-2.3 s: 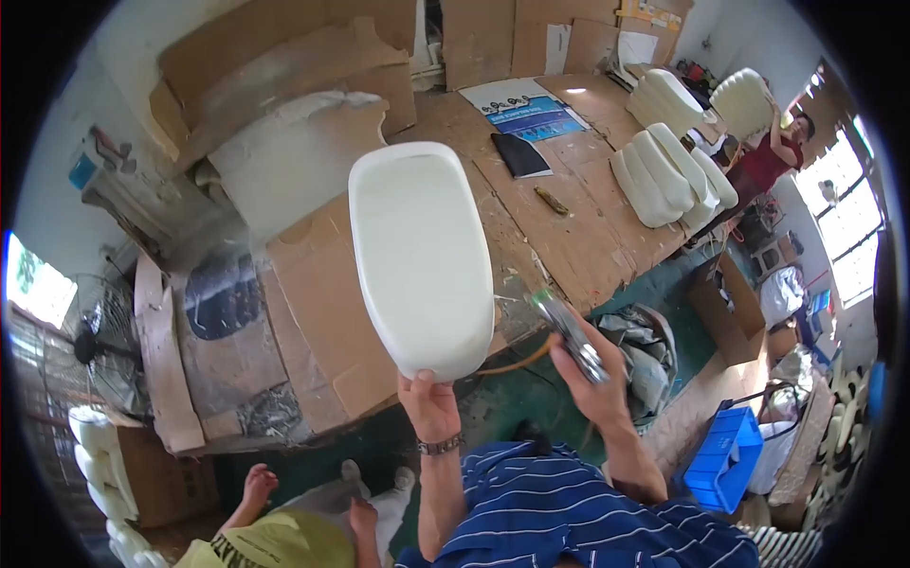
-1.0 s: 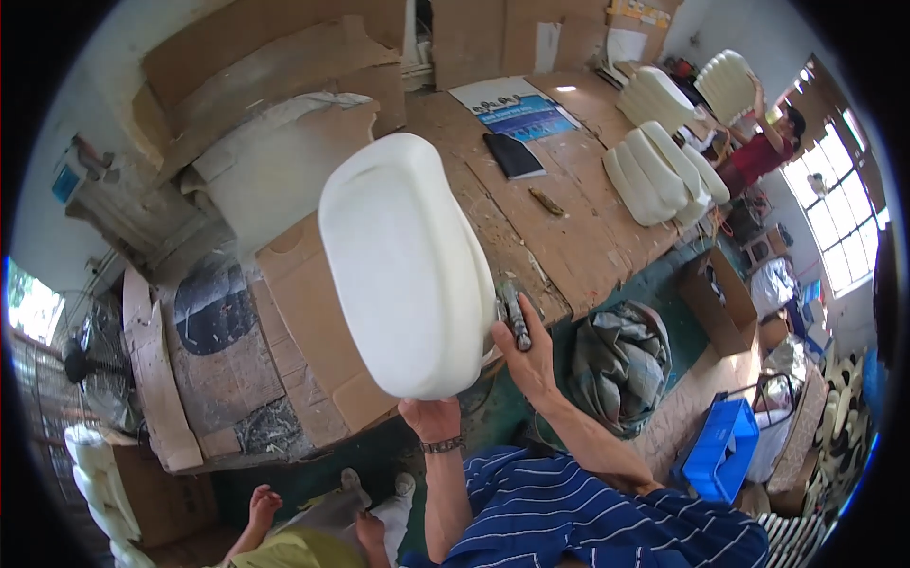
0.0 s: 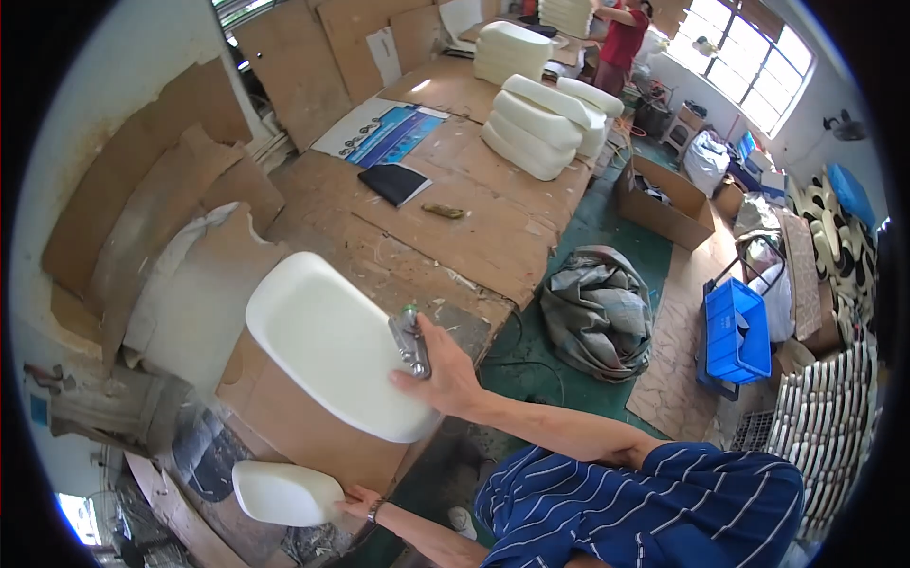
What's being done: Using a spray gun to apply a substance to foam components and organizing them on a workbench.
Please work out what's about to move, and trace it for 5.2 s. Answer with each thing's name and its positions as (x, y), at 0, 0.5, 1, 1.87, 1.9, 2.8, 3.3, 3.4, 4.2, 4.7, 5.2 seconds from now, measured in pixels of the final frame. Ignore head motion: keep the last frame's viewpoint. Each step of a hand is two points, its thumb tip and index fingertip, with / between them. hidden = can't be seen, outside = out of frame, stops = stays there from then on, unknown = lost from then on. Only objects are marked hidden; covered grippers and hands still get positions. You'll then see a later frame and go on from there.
metal spray gun with hose: (411, 342) (407, 342) (466, 373) (585, 426) (584, 436) (615, 443) (652, 422) (652, 408) (437, 365) (436, 368) (431, 372)
white foam cushion: (287, 493) (292, 516) stops
white foam cushion: (341, 345) (341, 345) (341, 345) (337, 364) (338, 365) (341, 373) (340, 370) (342, 369) (282, 409) (265, 460) (284, 512)
left hand: (329, 508)/(331, 499) (391, 436)/(376, 432) (383, 433)/(377, 431) (398, 421)/(389, 423) (397, 420)/(388, 423) (393, 434)/(384, 425) (393, 432)/(379, 423) (395, 432)/(380, 424) (355, 457)/(341, 430) (303, 483)/(307, 475) (394, 422)/(370, 413)
right hand: (398, 377)/(424, 315) (395, 375)/(421, 316) (477, 396)/(464, 341) (591, 452)/(568, 401) (591, 460)/(564, 411) (624, 454)/(599, 405) (650, 443)/(632, 396) (646, 430)/(635, 379) (426, 385)/(435, 344) (430, 385)/(436, 344) (427, 393)/(437, 347)

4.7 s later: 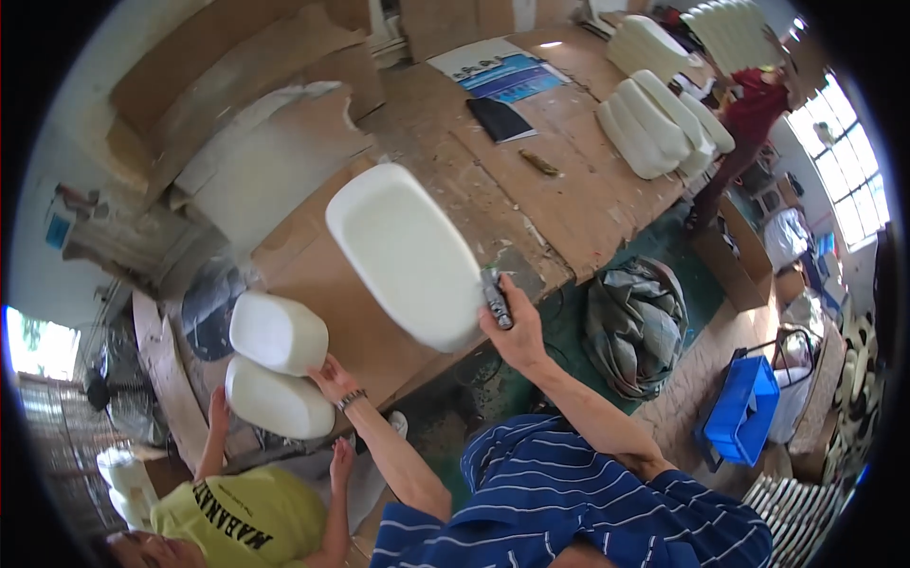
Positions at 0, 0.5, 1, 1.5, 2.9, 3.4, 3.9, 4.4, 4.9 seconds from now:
metal spray gun with hose: (495, 298) (489, 300) (561, 347) (623, 397) (639, 430) (660, 393) (630, 370) (691, 250) (729, 90)
white foam cushion: (277, 332) (280, 388) (280, 388) (280, 388) (280, 388) (280, 388) (280, 388) (280, 388) hidden
white foam cushion: (405, 256) (405, 256) (405, 256) (405, 256) (405, 256) (414, 245) (411, 242) (354, 251) (333, 283)
left hand: (304, 368)/(311, 361) (431, 335)/(408, 319) (418, 328)/(413, 322) (436, 330)/(413, 317) (432, 329)/(416, 317) (431, 330)/(414, 317) (404, 337)/(401, 317) (356, 341)/(361, 323) (342, 343)/(340, 313)
right hand: (483, 312)/(503, 276) (477, 319)/(504, 279) (556, 363)/(560, 318) (619, 424)/(620, 364) (640, 445)/(637, 396) (650, 415)/(657, 360) (620, 396)/(630, 338) (682, 260)/(689, 228) (719, 90)/(723, 97)

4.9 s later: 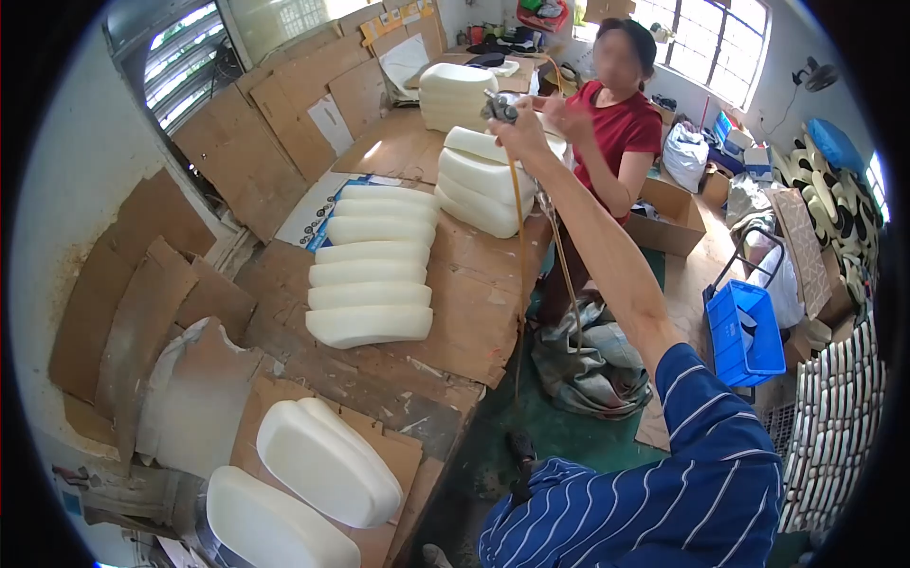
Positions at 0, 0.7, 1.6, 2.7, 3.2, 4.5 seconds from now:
metal spray gun with hose: (499, 109) (492, 296) (464, 372) outside (487, 557) (503, 522)
white foam cushion: (277, 525) hidden outside stops
left hand: (308, 564)/(296, 543) (323, 530)/(311, 526) (368, 522)/(360, 515) (386, 506)/(370, 505) (382, 510)/(366, 506) (378, 512)/(369, 504)
right hand: (488, 120)/(498, 123) (480, 313)/(487, 315) (464, 393)/(452, 370) outside/(433, 554) (501, 563)/(465, 536) (512, 533)/(484, 499)

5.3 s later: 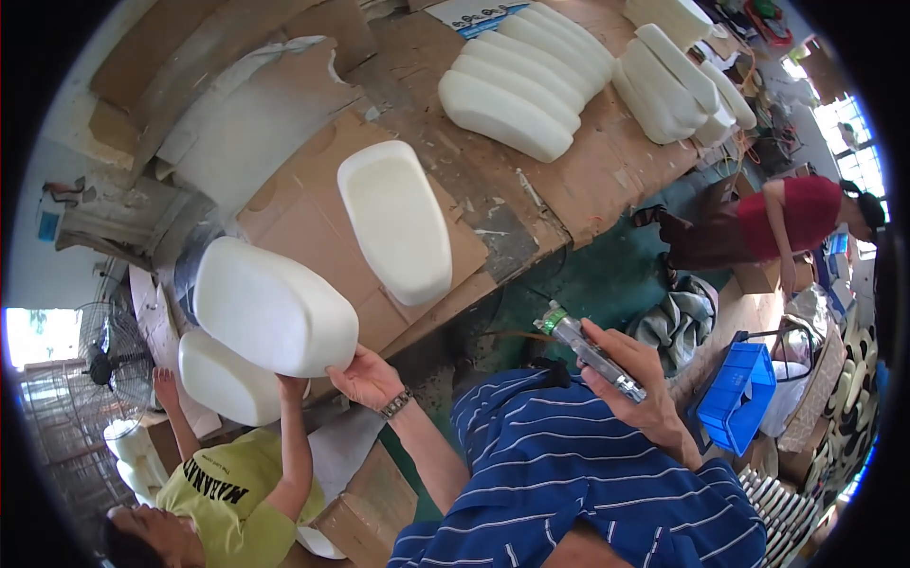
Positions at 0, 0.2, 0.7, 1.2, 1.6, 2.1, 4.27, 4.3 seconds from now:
metal spray gun with hose: (590, 354) (586, 363) (589, 366) (614, 384) (619, 394) (634, 382) (594, 297) (590, 301)
white foam cushion: (273, 307) (212, 383) stops
left hand: (328, 370)/(320, 351) (348, 335)/(338, 313) (409, 293)/(404, 285) (410, 301)/(405, 289) (409, 301)/(404, 290) (412, 299)/(403, 289) (435, 285)/(420, 285) (436, 290)/(421, 290)
right hand: (587, 376)/(585, 320) (587, 383)/(582, 323) (587, 391)/(583, 335) (615, 396)/(615, 344) (624, 414)/(614, 365) (631, 402)/(631, 348) (596, 323)/(581, 261) (596, 325)/(580, 262)

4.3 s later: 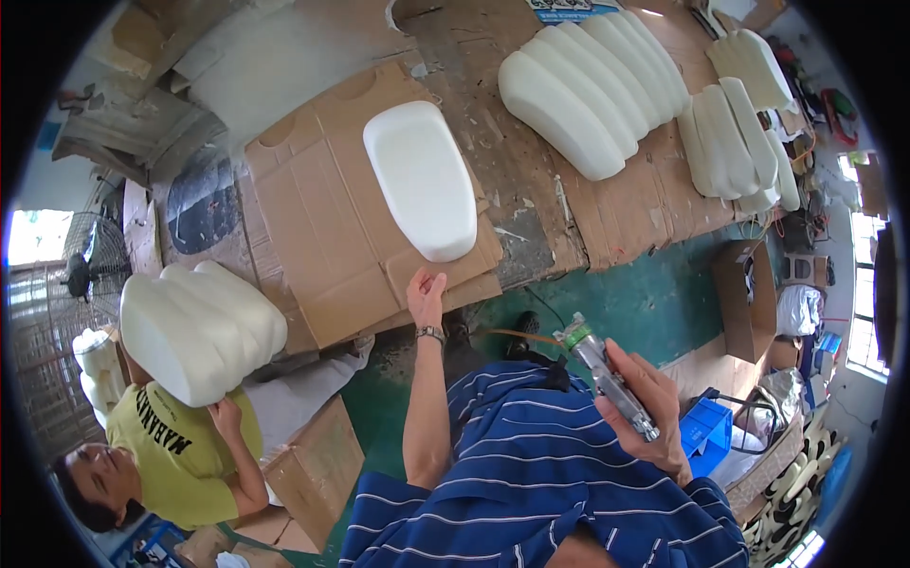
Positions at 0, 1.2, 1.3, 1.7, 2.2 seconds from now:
metal spray gun with hose: (607, 378) (653, 405) (661, 392) (634, 360) (592, 265)
white foam cushion: (419, 180) (419, 180) (419, 180) (421, 176) (351, 177)
left hand: (441, 274)/(425, 267) (452, 262)/(448, 253) (456, 259)/(450, 251) (450, 249)/(444, 237) (389, 261)/(396, 235)
right hand: (603, 400)/(613, 338) (648, 423)/(656, 374) (652, 411)/(664, 361) (625, 380)/(636, 329) (589, 280)/(594, 238)

